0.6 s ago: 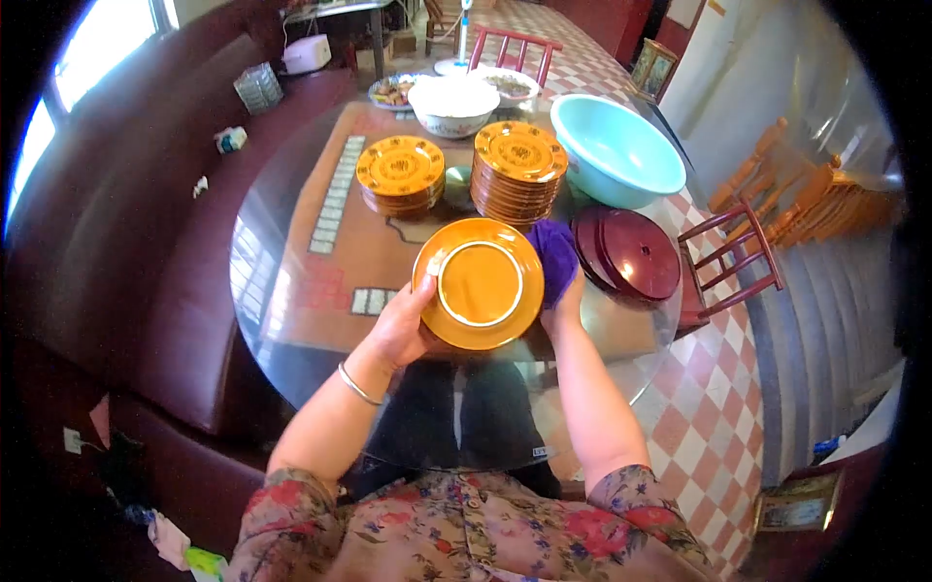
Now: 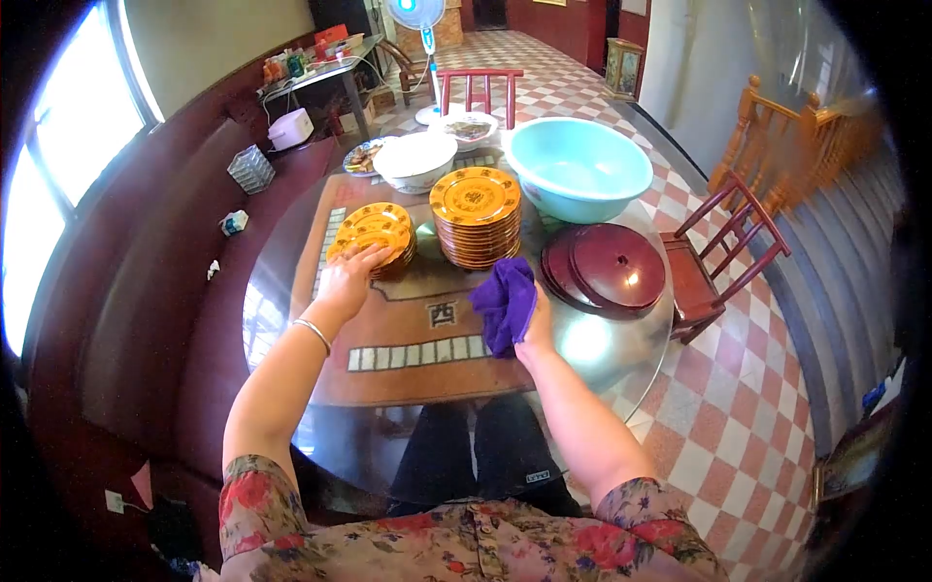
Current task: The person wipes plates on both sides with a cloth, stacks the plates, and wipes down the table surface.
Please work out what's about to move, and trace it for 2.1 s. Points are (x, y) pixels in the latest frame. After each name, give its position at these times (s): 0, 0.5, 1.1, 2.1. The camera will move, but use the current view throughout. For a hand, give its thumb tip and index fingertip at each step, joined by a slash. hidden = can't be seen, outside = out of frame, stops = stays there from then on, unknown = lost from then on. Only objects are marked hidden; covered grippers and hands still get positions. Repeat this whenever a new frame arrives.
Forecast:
orange patterned plate: (475, 195) (475, 195) (472, 198) (417, 322)
left hand: (365, 269)/(387, 248) (389, 255)/(389, 226) (460, 212)/(429, 199) (410, 356)/(418, 322)
right hand: (517, 274)/(505, 272) (507, 278)/(500, 271) (508, 276)/(496, 272) (503, 291)/(494, 278)

